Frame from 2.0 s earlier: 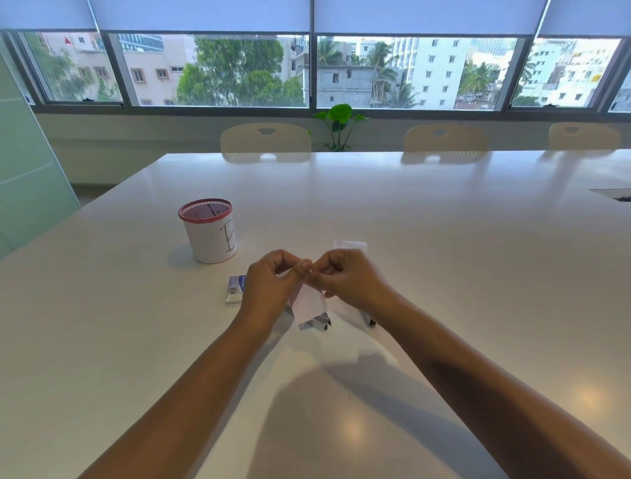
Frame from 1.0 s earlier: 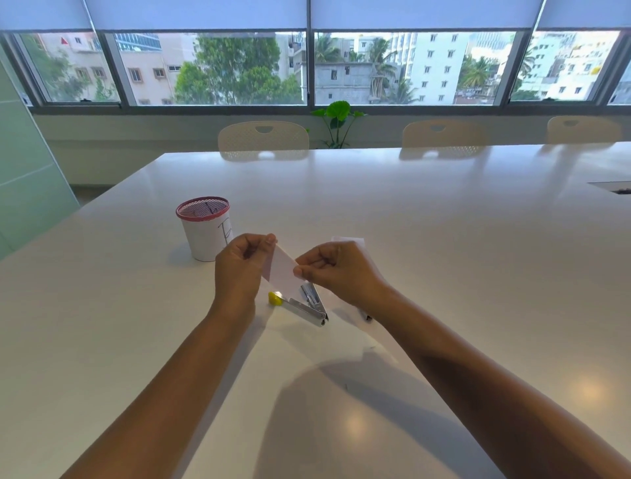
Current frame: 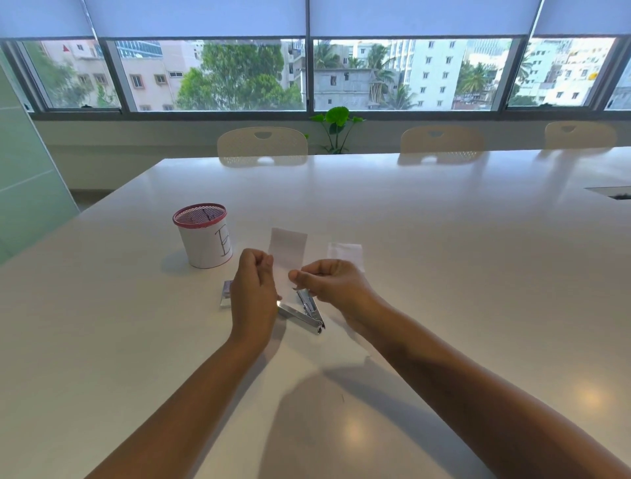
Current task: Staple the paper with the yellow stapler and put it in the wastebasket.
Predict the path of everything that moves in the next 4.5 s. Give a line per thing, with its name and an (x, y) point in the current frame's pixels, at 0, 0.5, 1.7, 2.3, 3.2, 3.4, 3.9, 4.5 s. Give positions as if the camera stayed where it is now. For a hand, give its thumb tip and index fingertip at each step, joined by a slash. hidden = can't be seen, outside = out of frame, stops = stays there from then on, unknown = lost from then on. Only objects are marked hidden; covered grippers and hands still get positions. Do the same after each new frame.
small white paper slip: (286, 255) (302, 245) (261, 251) (268, 255) (268, 254) (283, 259) stops
yellow stapler: (304, 314) (304, 314) (291, 310) (310, 272) (302, 277) stops
left hand: (263, 252)/(266, 259) (296, 256)/(299, 277) (250, 246)/(249, 254) (256, 254)/(258, 258) (254, 250)/(254, 255) (270, 259)/(271, 266) (272, 255)/(272, 258) (272, 249)/(275, 252)
right hand: (288, 272)/(292, 277) (302, 260)/(305, 266) (283, 322)/(307, 293) (308, 280)/(305, 271) (303, 285)/(298, 272) (301, 285)/(297, 271) (300, 286)/(297, 271) (297, 280)/(295, 277)

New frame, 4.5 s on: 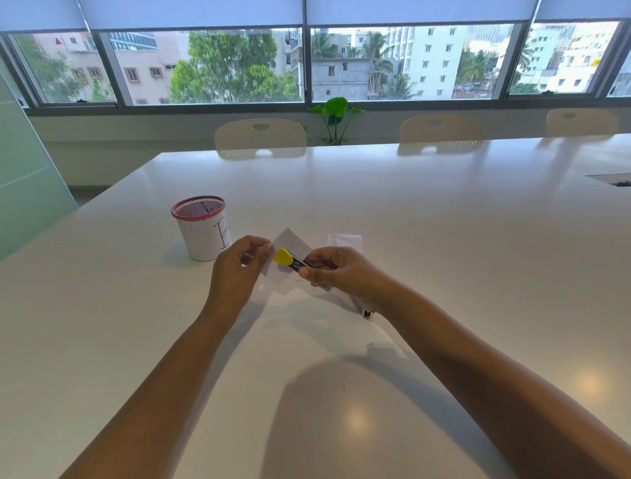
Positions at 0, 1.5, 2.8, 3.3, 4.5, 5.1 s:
small white paper slip: (286, 253) (264, 251) (279, 255) (294, 245) (290, 259) (293, 261)
yellow stapler: (299, 265) (317, 254) (303, 303) stops
left hand: (271, 240)/(275, 243) (261, 244)/(257, 244) (268, 261)/(286, 251) (263, 226)/(304, 246) (289, 255)/(294, 251) (291, 254)/(298, 253)
right hand: (298, 271)/(295, 268) (313, 255)/(321, 237) (294, 272)/(304, 225) (309, 241)/(301, 246) (297, 258)/(297, 265) (296, 257)/(295, 265)

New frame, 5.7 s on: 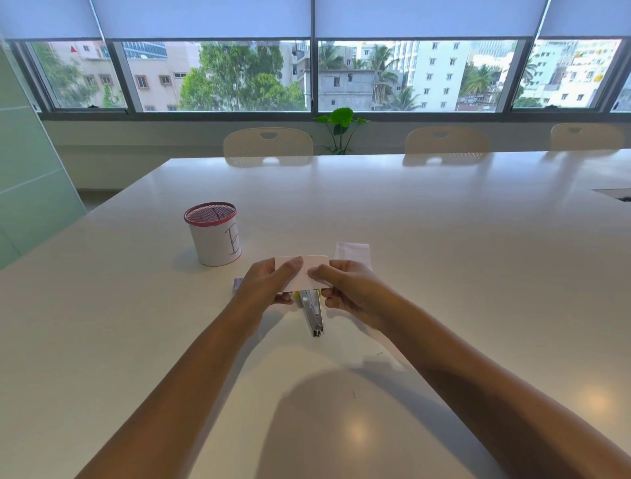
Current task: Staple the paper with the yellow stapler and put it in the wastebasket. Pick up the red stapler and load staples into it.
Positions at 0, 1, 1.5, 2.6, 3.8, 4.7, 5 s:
small white paper slip: (302, 273) (253, 210) (216, 189) hidden hidden hidden hidden
red stapler: (366, 306) (366, 306) (366, 306) (366, 306) (334, 292) (359, 276) (323, 293)
left hand: (298, 256)/(307, 262) (215, 248)/(225, 264) (222, 252)/(230, 262) (259, 251)/(267, 266) (314, 265)/(315, 277) (350, 289)/(361, 299) (331, 265)/(354, 280)
right hand: (307, 270)/(303, 274) (268, 199)/(275, 198) (223, 176)/(230, 178) (334, 246)/(343, 243) (314, 282)/(320, 260) (394, 233)/(375, 229) (344, 242)/(329, 251)

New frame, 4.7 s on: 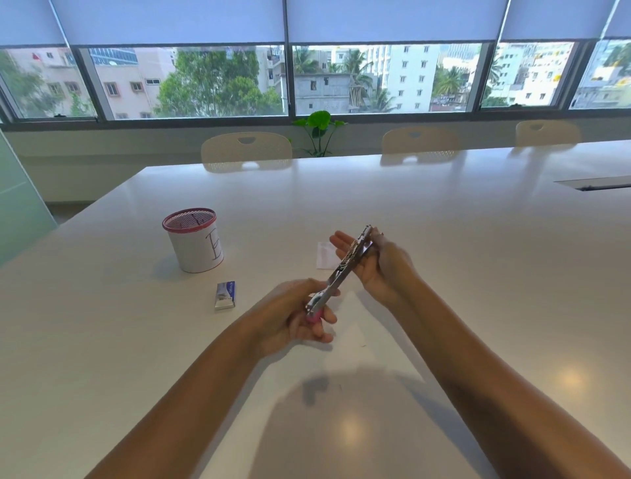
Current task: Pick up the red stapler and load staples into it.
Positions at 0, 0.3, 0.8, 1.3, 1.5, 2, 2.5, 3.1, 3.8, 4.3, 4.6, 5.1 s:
red stapler: (340, 273) (306, 291) (297, 293) (301, 293) (303, 296) (301, 308) (293, 292) (299, 289) (300, 300) (301, 308) (300, 304) (289, 304)
left hand: (331, 285)/(342, 294) (312, 263)/(334, 276) (306, 270)/(320, 278) (312, 268)/(325, 280) (312, 270)/(325, 285) (306, 268)/(319, 293) (293, 261)/(310, 271) (300, 260)/(316, 273) (305, 270)/(318, 282) (311, 276)/(321, 291) (308, 272)/(321, 285) (292, 270)/(307, 285)
right hand: (371, 229)/(354, 226) (323, 240)/(309, 249) (312, 257)/(305, 243) (319, 255)/(316, 235) (316, 262)/(312, 250) (302, 267)/(310, 265) (298, 272)/(299, 268) (312, 245)/(312, 242) (307, 274)/(308, 268) (311, 279)/(312, 278) (308, 272)/(317, 278) (321, 242)/(319, 252)

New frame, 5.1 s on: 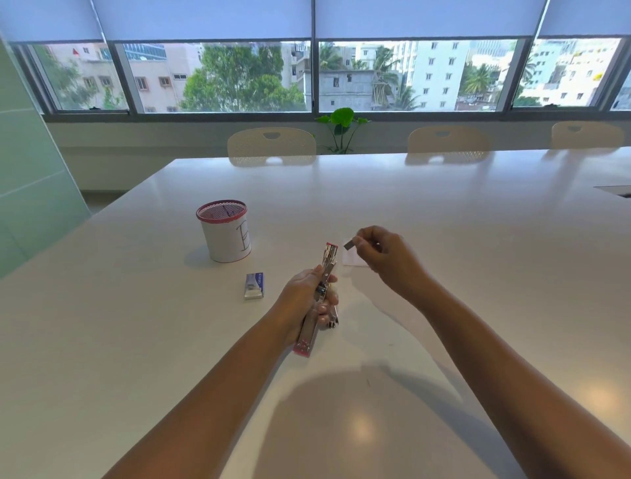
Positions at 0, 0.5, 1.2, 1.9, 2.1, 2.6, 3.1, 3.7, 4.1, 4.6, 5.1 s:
red stapler: (318, 297) (277, 288) (272, 281) (286, 282) (303, 291) (352, 291) (375, 308) (397, 319) stops
blue and white staple box: (254, 285) (254, 285) (254, 285) (254, 285) (254, 285) (254, 285) (254, 285) (257, 280) (322, 260) (350, 267) (360, 261)
short strip of staples: (350, 244) (268, 203) hidden hidden hidden hidden hidden hidden hidden hidden hidden
left hand: (323, 265)/(336, 280) (291, 265)/(306, 273) (292, 269)/(307, 280) (293, 258)/(311, 268) (302, 257)/(324, 269) (320, 257)/(332, 267) (272, 269)/(230, 257) (259, 281)/(232, 281) (328, 259)/(322, 253) (342, 263)/(348, 253) (339, 267)/(350, 269)
right hand: (353, 238)/(352, 247) (268, 197)/(268, 202) (229, 196)/(233, 196) (292, 251)/(294, 240) (309, 259)/(306, 249) (346, 255)/(349, 250) (361, 279)/(361, 275) (367, 258)/(372, 254) (358, 256)/(358, 247) (357, 260)/(363, 250) (377, 242)/(374, 246)

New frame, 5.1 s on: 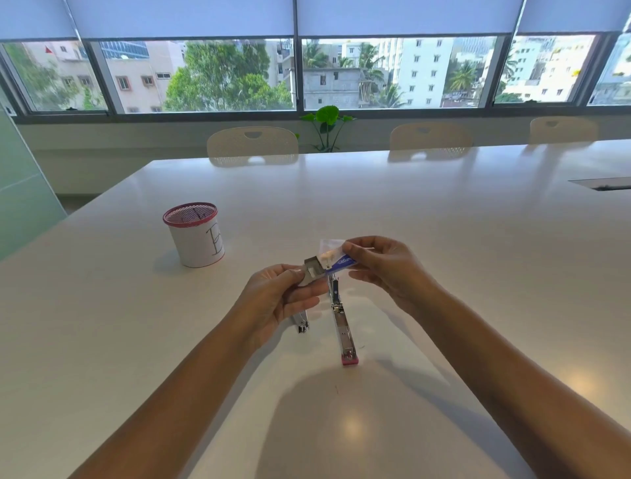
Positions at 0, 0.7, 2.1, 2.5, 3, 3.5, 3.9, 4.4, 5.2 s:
blue and white staple box: (327, 264) (332, 289) (297, 280) (300, 280) (293, 278) (295, 273) (302, 271) (310, 273) (318, 272)
strip of staples: hidden hidden hidden hidden (333, 267) (304, 291) hidden hidden hidden
left hand: (306, 271)/(317, 272) (325, 276)/(352, 289) (293, 275)/(308, 280) (297, 275)/(311, 283) (291, 275)/(305, 282) (296, 273)/(306, 281) (301, 271)/(310, 276) (308, 270)/(317, 279) (313, 266)/(324, 277)
right hand: (345, 243)/(343, 247) (331, 254)/(328, 253) (309, 295)/(305, 289) (308, 291)/(307, 286) (333, 261)/(335, 260) (309, 283)/(312, 281) (311, 282)/(307, 282) (310, 283)/(309, 257) (316, 283)/(303, 257)

